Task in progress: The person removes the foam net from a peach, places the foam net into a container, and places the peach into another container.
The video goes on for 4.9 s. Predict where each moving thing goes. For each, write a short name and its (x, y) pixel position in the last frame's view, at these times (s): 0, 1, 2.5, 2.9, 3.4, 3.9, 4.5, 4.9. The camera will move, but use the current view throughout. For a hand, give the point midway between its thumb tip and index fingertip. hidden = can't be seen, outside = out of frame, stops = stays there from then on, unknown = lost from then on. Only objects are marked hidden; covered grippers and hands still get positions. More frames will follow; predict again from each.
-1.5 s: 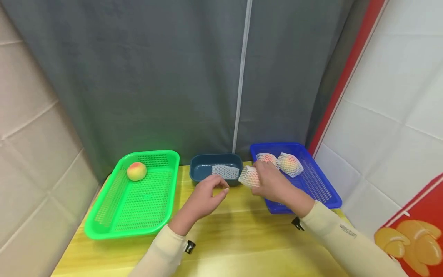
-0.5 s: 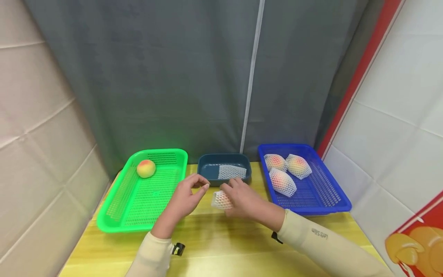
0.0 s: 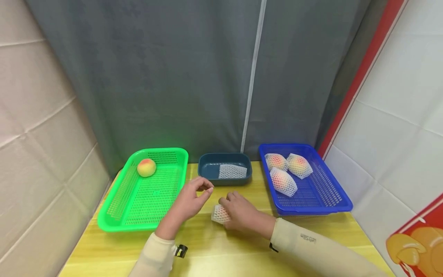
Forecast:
speckled pink peach: (223, 215) (224, 214) (229, 212) (229, 212) (232, 202) (231, 200) (227, 201) (226, 201)
white foam net: (220, 215) (222, 214) (227, 212) (227, 212) (230, 202) (229, 200) (226, 201) (226, 201)
left hand: (213, 191) (216, 199) (213, 205) (212, 205) (210, 204) (217, 202) (219, 205) (220, 205)
right hand: (222, 216) (221, 216) (228, 213) (227, 216) (230, 206) (229, 204) (226, 205) (223, 206)

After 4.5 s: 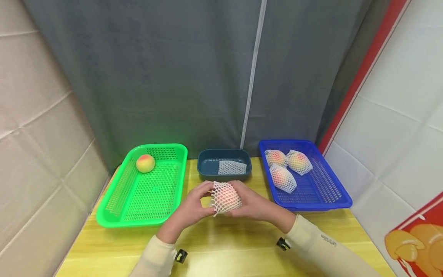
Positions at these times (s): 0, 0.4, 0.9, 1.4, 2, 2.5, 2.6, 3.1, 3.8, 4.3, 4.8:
speckled pink peach: (226, 198) (226, 198) (223, 198) (219, 195) (216, 197) (211, 195) (210, 194) (206, 195) stops
white foam net: (226, 198) (225, 198) (225, 198) (224, 194) (227, 196) (231, 194) (231, 190) (229, 157) (226, 153) (225, 161) (226, 167)
left hand: (218, 202) (219, 201) (221, 200) (217, 197) (219, 199) (214, 197) (213, 196) (209, 196) stops
right hand: (225, 202) (222, 202) (221, 203) (224, 199) (230, 203) (233, 197) (234, 190) (235, 155) (235, 153) (229, 163) (228, 167)

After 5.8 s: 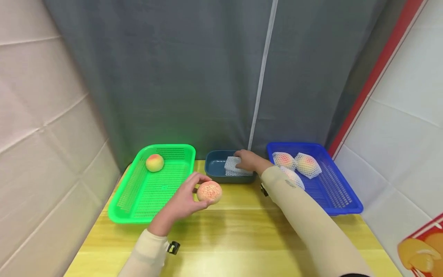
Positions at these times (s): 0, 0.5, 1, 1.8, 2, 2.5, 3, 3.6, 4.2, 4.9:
speckled pink peach: (209, 192) (209, 191) (213, 193) (203, 188) (194, 181) (180, 165) (171, 153) (164, 149) (168, 155) (171, 159)
left hand: (212, 194) (212, 193) (215, 195) (204, 190) (196, 182) (181, 165) (171, 152) (163, 147) (166, 154) (169, 159)
right hand: (235, 162) (234, 168) (243, 191) (244, 202) (244, 205) (246, 208) (246, 210) (246, 214) stops

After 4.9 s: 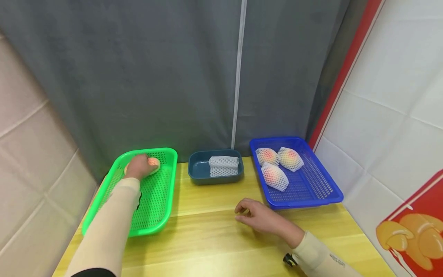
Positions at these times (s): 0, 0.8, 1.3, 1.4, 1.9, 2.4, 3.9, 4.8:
left hand: (150, 164) (152, 155) (182, 167) (192, 177) (219, 207) (222, 207) (281, 196) (284, 199)
right hand: (235, 218) (235, 218) (234, 215) (234, 214) (234, 213) (234, 213) (284, 179) (274, 167)

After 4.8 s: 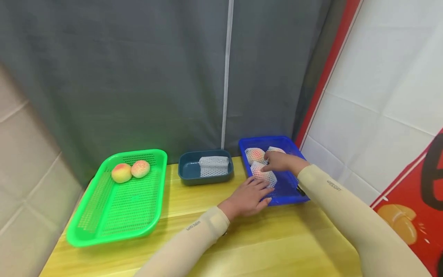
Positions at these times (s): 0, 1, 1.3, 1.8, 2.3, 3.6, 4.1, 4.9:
pale yellow-pink peach: (263, 174) (263, 176) (263, 175) (263, 173) (263, 167) (241, 174) (218, 191) (207, 209)
white foam net: (264, 175) (263, 177) (263, 177) (264, 175) (264, 168) (239, 174) (216, 191) (205, 210)
left hand: (273, 196) (273, 198) (273, 198) (272, 199) (272, 199) (214, 190) (194, 187) (190, 191)
right hand: (263, 166) (256, 176) (254, 175) (254, 173) (263, 166) (238, 176) (216, 194) (206, 211)

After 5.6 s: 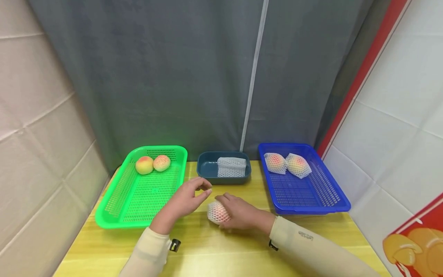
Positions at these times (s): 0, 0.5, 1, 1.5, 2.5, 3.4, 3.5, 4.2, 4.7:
pale yellow-pink peach: (220, 213) (220, 216) (222, 217) (222, 217) (221, 216) (232, 196) stops
white foam net: (218, 213) (218, 216) (222, 217) (223, 217) (221, 216) (230, 196) (231, 195) (228, 197) (227, 198)
left hand: (211, 192) (211, 193) (210, 195) (207, 201) (207, 204) (204, 199) (206, 199) (218, 200) (218, 200)
right hand: (217, 214) (215, 216) (225, 210) (237, 203) (221, 215) (231, 198) (231, 197) (228, 199) (226, 199)

